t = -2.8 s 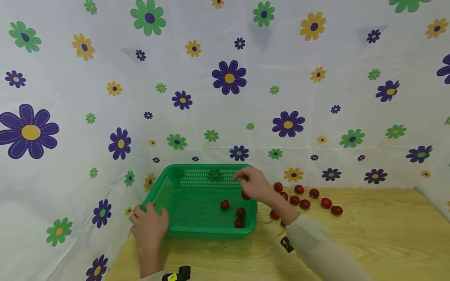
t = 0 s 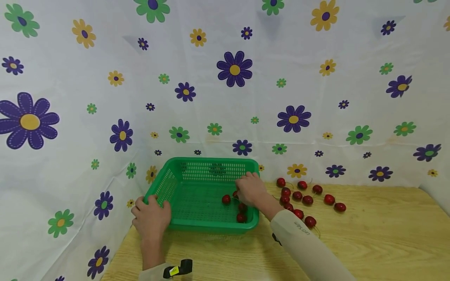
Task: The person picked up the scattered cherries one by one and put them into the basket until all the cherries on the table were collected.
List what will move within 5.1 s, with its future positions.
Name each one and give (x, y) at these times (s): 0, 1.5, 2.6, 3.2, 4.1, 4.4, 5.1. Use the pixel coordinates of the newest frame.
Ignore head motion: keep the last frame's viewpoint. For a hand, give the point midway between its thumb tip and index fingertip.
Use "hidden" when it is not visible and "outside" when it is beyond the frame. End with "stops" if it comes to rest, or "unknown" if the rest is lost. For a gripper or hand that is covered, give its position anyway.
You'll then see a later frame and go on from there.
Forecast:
right hand: (231, 187) (267, 189) (303, 202) (308, 209) (307, 228) (309, 230) (315, 232)

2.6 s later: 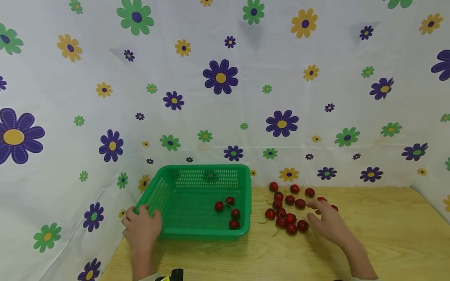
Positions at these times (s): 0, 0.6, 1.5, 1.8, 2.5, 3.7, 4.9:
right hand: (294, 206) (300, 212) (299, 232) (302, 234) (307, 236) (305, 227) (292, 211)

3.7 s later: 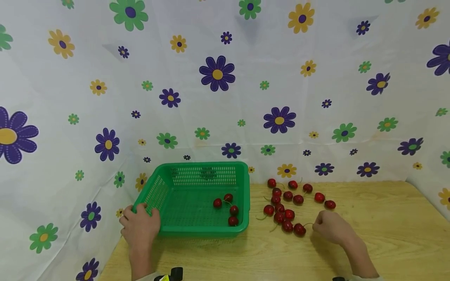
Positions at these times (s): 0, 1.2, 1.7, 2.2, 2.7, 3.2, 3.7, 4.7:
dark red cherry: (300, 229) (296, 217) (277, 204) (254, 200) (231, 199) (214, 208) (211, 210) (204, 214)
right hand: (303, 223) (290, 208) (271, 196) (244, 190) (221, 187) (206, 197) (204, 205) (205, 208)

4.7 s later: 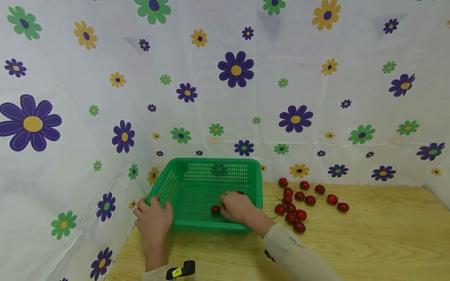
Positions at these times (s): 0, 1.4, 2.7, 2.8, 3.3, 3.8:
right hand: (216, 204) (224, 194) (285, 199) (287, 200) (297, 203) (301, 208)

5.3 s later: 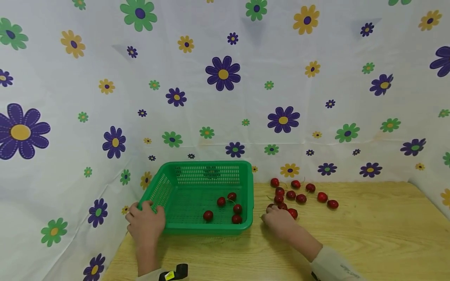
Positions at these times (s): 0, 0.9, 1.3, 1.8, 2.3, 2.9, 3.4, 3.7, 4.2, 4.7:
dark red cherry: hidden hidden hidden (266, 215) (263, 202) (238, 188) (212, 207) (212, 212) (212, 219) (212, 221)
right hand: (257, 217) (259, 215) (260, 211) (260, 203) (257, 191) (234, 178) (209, 195) (202, 203) stops

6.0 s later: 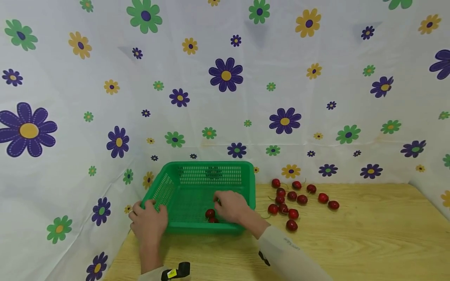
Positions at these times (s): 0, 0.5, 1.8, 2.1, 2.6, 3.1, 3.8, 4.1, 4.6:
right hand: (208, 198) (224, 192) (281, 197) (284, 199) (292, 205) (292, 210) (292, 213) (291, 215) (290, 217)

